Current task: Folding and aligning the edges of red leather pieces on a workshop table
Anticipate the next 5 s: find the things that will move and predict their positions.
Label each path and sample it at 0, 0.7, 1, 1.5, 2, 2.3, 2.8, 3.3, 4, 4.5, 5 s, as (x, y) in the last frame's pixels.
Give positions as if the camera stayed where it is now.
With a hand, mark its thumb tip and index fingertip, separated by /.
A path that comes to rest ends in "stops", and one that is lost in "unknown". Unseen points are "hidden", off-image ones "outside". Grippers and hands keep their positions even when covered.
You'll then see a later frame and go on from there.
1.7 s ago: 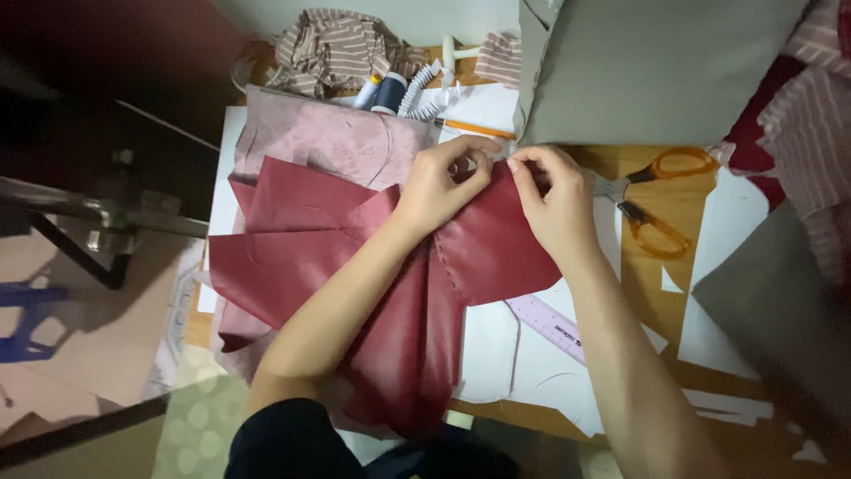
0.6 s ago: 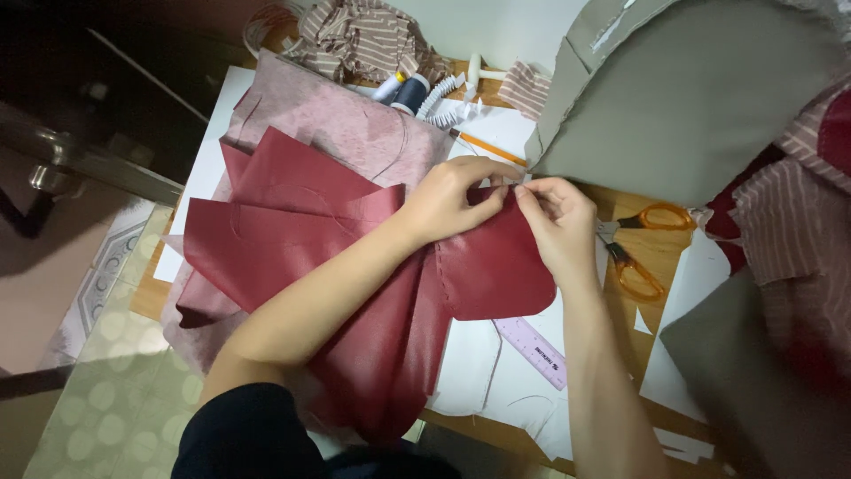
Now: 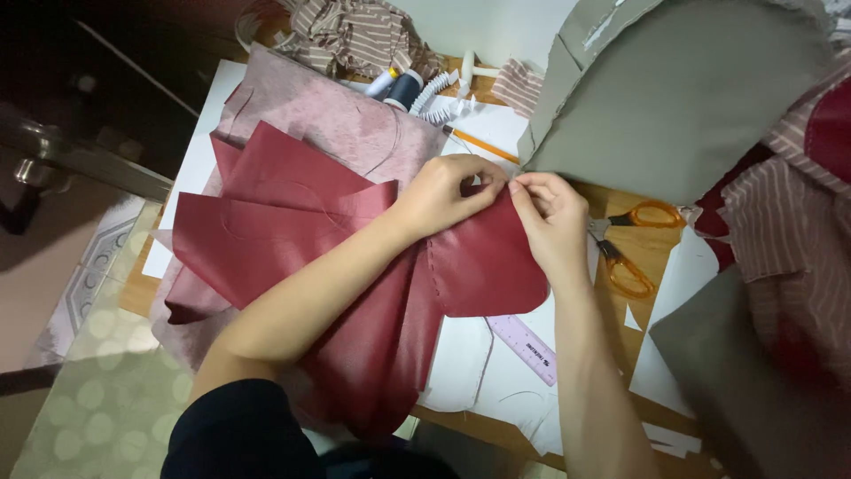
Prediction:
left hand: (499, 186)/(504, 180) (497, 184)/(503, 177) (500, 176)/(505, 170) (499, 172)/(505, 163) (496, 164)/(514, 151) (502, 176)/(513, 170) (506, 182)/(512, 175) (506, 183)/(513, 173) (505, 183)/(508, 178) stops
right hand: (512, 187)/(515, 182) (523, 179)/(521, 173) (508, 187)/(511, 174) (506, 187)/(510, 176) (508, 187)/(506, 176) (514, 182)/(510, 175) (519, 179)/(517, 172) (527, 176)/(523, 170) (518, 178)/(511, 162) (516, 177)/(509, 164) (517, 180)/(513, 170)

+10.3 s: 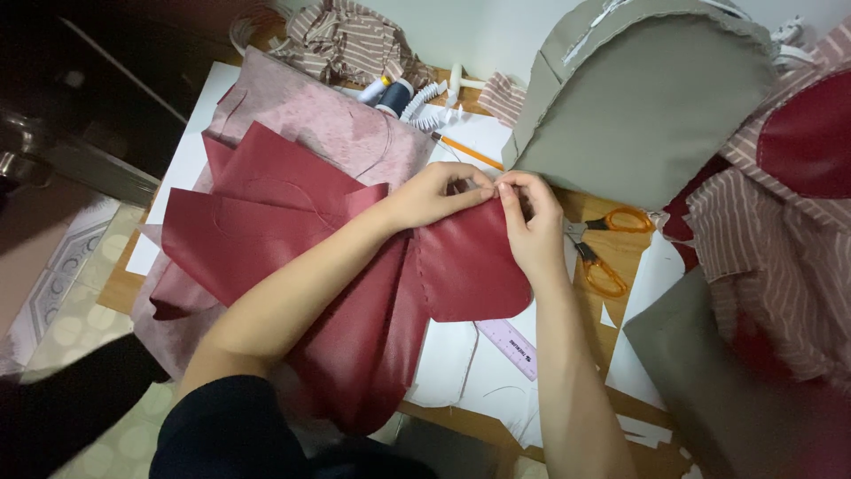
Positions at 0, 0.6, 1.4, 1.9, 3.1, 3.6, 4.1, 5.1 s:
left hand: (495, 193)/(500, 192) (494, 188)/(498, 192) (490, 191)/(499, 174) (487, 195)/(492, 179) (487, 192)/(488, 201) (484, 192)/(489, 195) (481, 190)/(487, 176) (481, 193)/(490, 171)
right hand: (504, 184)/(499, 183) (502, 184)/(500, 174) (499, 184)/(501, 184) (504, 184)/(502, 183) (481, 196)/(482, 195) (484, 196)/(486, 195) (502, 182)/(503, 182) (494, 184)/(494, 184)

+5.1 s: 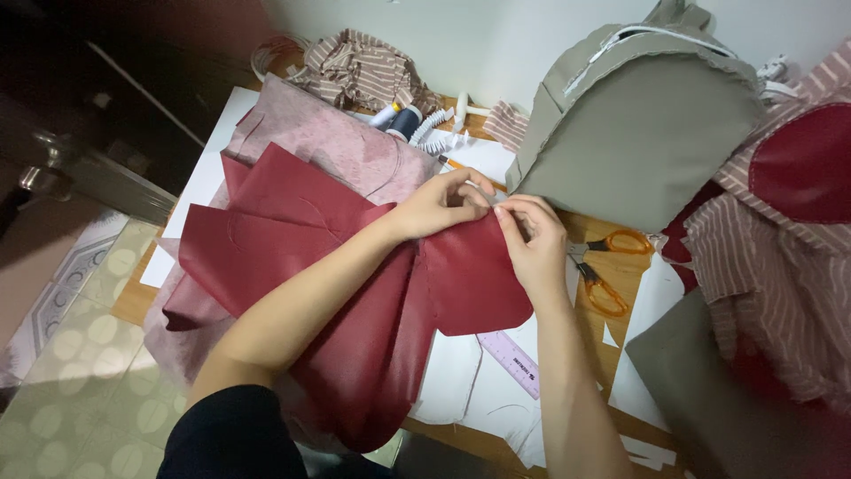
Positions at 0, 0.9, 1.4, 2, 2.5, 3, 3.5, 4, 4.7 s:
small rounded red leather piece: (476, 273) (475, 275) (475, 276) (475, 275) (478, 276) (463, 274) (461, 281) stops
left hand: (487, 215)/(495, 194) (493, 216)/(501, 203) (488, 211)/(496, 206) (485, 216)/(496, 209) (488, 216)/(497, 212) (489, 206)/(491, 210) (488, 213)/(487, 216) stops
right hand: (499, 206)/(499, 207) (497, 209)/(498, 210) (497, 212)/(497, 209) (505, 207)/(506, 205) (505, 208)/(507, 204) (505, 210)/(505, 205) (496, 216)/(497, 213) (497, 223)/(496, 221) (494, 225)/(495, 225)

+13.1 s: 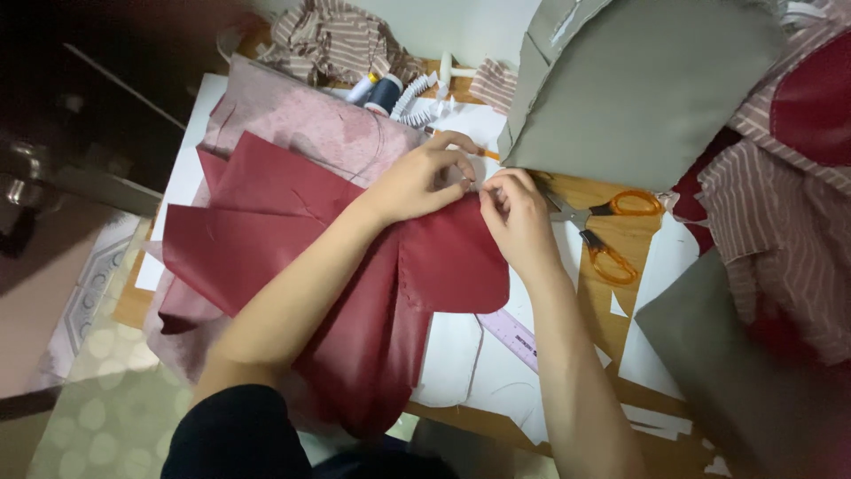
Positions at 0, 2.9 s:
small rounded red leather piece: (455, 254) (476, 255)
right hand: (485, 196)/(486, 193) outside

